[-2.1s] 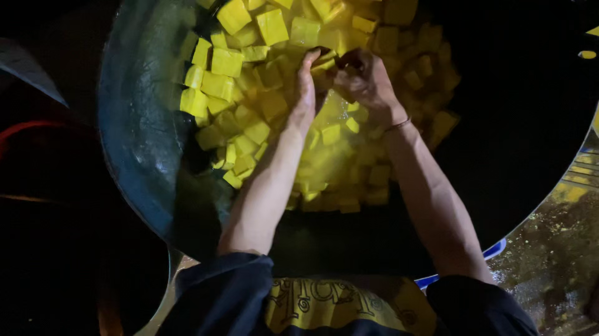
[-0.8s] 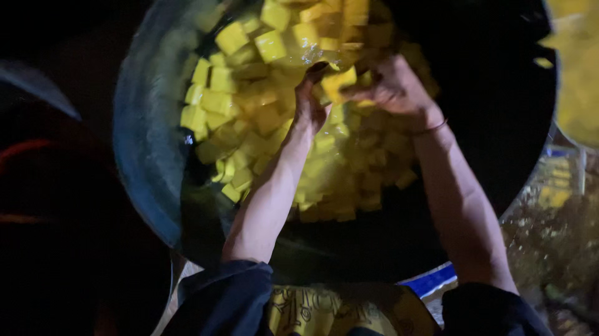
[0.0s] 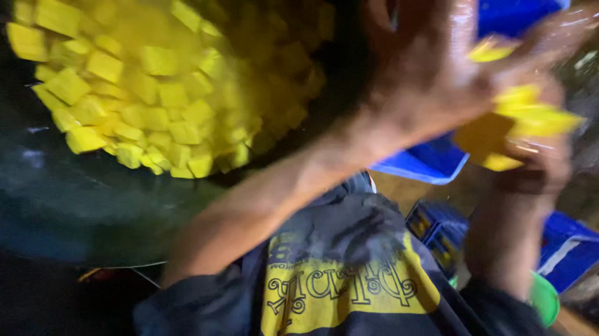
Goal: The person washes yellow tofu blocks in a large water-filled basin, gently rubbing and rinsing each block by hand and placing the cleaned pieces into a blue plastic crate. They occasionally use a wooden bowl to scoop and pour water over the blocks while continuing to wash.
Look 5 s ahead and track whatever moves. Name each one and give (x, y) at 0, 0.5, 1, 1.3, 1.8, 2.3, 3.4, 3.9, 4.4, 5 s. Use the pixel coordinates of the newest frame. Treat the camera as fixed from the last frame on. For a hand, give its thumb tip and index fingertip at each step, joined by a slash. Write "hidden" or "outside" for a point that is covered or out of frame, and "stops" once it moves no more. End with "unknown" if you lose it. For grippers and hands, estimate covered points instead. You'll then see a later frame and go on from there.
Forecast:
stack of yellow tofu blocks: (513, 126) (391, 138) (386, 135) stops
stack of yellow tofu blocks: hidden hidden hidden hidden hidden (182, 11) (118, 3) (124, 4) (131, 3) outside
left hand: (545, 35)/outside (443, 44)/outside (226, 85)/(210, 52) (239, 80)/(235, 65) (229, 67)/(222, 46) outside (85, 30)/(77, 2) (91, 19)/outside (94, 14)/outside outside
right hand: (506, 117)/(504, 79) (327, 107)/(336, 99) (345, 12)/outside (251, 24)/(244, 3) outside outside outside outside outside outside

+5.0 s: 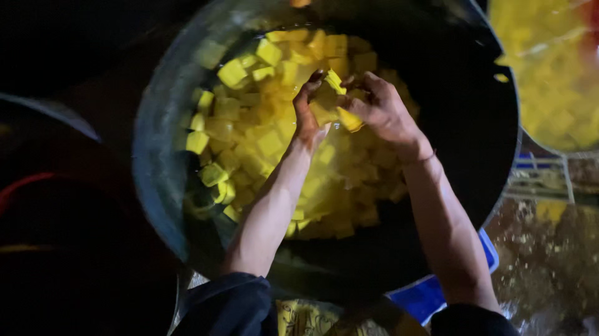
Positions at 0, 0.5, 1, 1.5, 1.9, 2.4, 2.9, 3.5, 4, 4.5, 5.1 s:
stack of yellow tofu blocks: (335, 101) (506, 268) (358, 268) (385, 275) hidden hidden hidden hidden hidden hidden hidden
stack of yellow tofu blocks: hidden hidden hidden hidden hidden hidden (295, 130) (304, 114) (267, 90) (268, 91) (363, 113)
left hand: (314, 81)/(324, 69) (511, 237)/(492, 200) (421, 242)/(428, 207) unknown
right hand: (343, 102)/(345, 85) (483, 272)/(489, 232) (354, 255)/(364, 260) (451, 246)/(452, 244) (323, 164)/(325, 151) (305, 119)/(310, 112) (321, 98)/(321, 85) (319, 120)/(316, 98) (315, 132)/(325, 126) (312, 119)/(310, 121) (364, 135)/(376, 108)

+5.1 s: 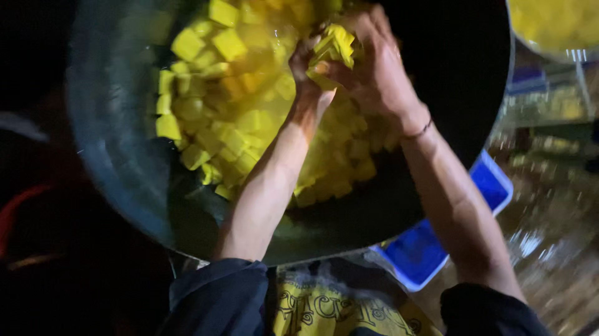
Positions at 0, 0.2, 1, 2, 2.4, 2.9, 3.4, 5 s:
stack of yellow tofu blocks: (330, 56) (417, 94) (366, 209) hidden hidden hidden hidden hidden
stack of yellow tofu blocks: hidden hidden hidden (302, 125) (297, 104) (287, 79) (287, 89) (460, 148)
left hand: (308, 31)/(330, 20) (409, 65)/(417, 59) (430, 168)/(446, 136) (293, 135)/(301, 112) (291, 112)/(303, 87) (266, 73)/(276, 64) (271, 72)/(284, 61) unknown
right hand: (328, 77)/(336, 44) (418, 124)/(421, 87) (355, 185)/(360, 186) (340, 141)/(348, 125) (264, 65)/(281, 49) (303, 69)/(296, 64) (232, 54)/(229, 18) (446, 173)/(448, 142)

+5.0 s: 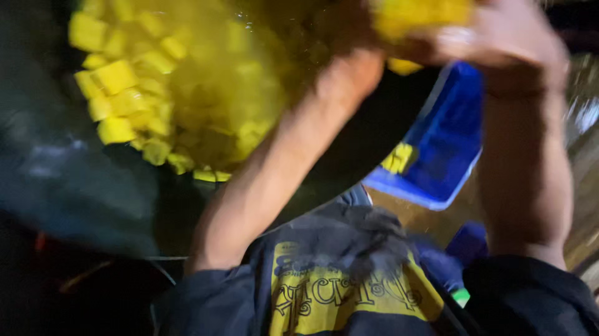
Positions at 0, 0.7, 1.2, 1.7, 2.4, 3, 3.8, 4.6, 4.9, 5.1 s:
stack of yellow tofu blocks: (419, 21) (389, 145) hidden hidden hidden hidden hidden hidden hidden hidden
stack of yellow tofu blocks: hidden hidden hidden hidden (282, 73) (230, 22) (253, 37) outside outside (524, 44)
right hand: (409, 64)/(403, 18) (376, 138)/(391, 132) (390, 77)/(388, 45) (301, 89)/(302, 70) (185, 56)/(187, 39) (231, 11)/outside outside outside outside (490, 70)/(503, 4)

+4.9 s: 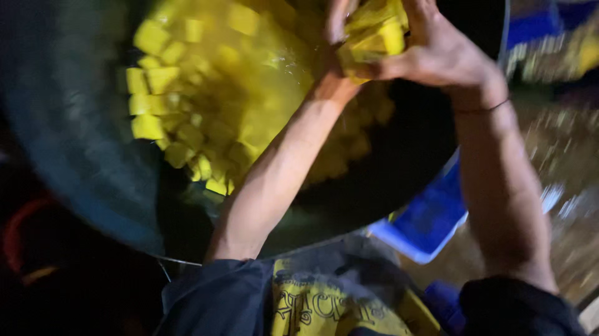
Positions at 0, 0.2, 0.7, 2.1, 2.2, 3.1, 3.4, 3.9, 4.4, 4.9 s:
stack of yellow tofu blocks: (373, 39) (522, 139) (379, 188) hidden hidden hidden hidden hidden hidden hidden
stack of yellow tofu blocks: hidden hidden hidden hidden hidden (265, 56) (271, 74) (274, 83) (260, 76) (307, 35)
left hand: (360, 1)/outside (518, 116)/(505, 72) (452, 150)/(449, 105) (271, 91)/(255, 66) (266, 95)/(251, 69) (246, 47)/(257, 41) (252, 53)/(262, 44) (259, 63)/(270, 57) (240, 61)/(257, 52) (293, 15)/outside
right hand: (379, 68)/outside (493, 153)/(507, 105) (371, 152)/(370, 149) (310, 67)/(308, 57) (275, 32)/(274, 19) (255, 42)/(254, 34) (205, 38)/(214, 29) (164, 44)/(165, 24) (236, 33)/(226, 16) (302, 45)/outside

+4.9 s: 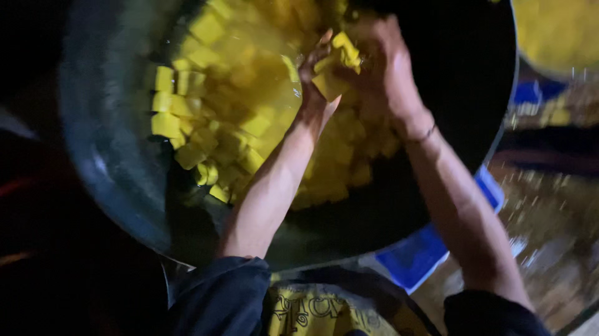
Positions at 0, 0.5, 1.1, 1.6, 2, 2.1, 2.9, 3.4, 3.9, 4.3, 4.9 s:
stack of yellow tofu blocks: (336, 67) (485, 237) (372, 219) hidden hidden hidden hidden hidden hidden hidden hidden
stack of yellow tofu blocks: hidden hidden hidden hidden (287, 128) (272, 100) (278, 74) (282, 84) (294, 96) (274, 93) (335, 65)
left hand: (322, 46)/(332, 32) (486, 215)/(498, 176) (413, 167)/(403, 137) (295, 168)/(291, 168) (280, 127)/(285, 118) (263, 97)/(261, 80) (260, 69)/(266, 62) (262, 78)/(277, 65) (275, 88)/(288, 77) (251, 85)/(270, 72) (314, 36)/(330, 20)
right hand: (335, 77)/(353, 37) (491, 254)/(480, 217) (387, 202)/(394, 199) (307, 140)/(317, 127) (305, 127)/(312, 123) (307, 91)/(313, 91) (314, 37)/(294, 47) (278, 38)/(278, 25) (259, 43)/(257, 29) (283, 57)/(275, 40) (329, 77)/(351, 24)

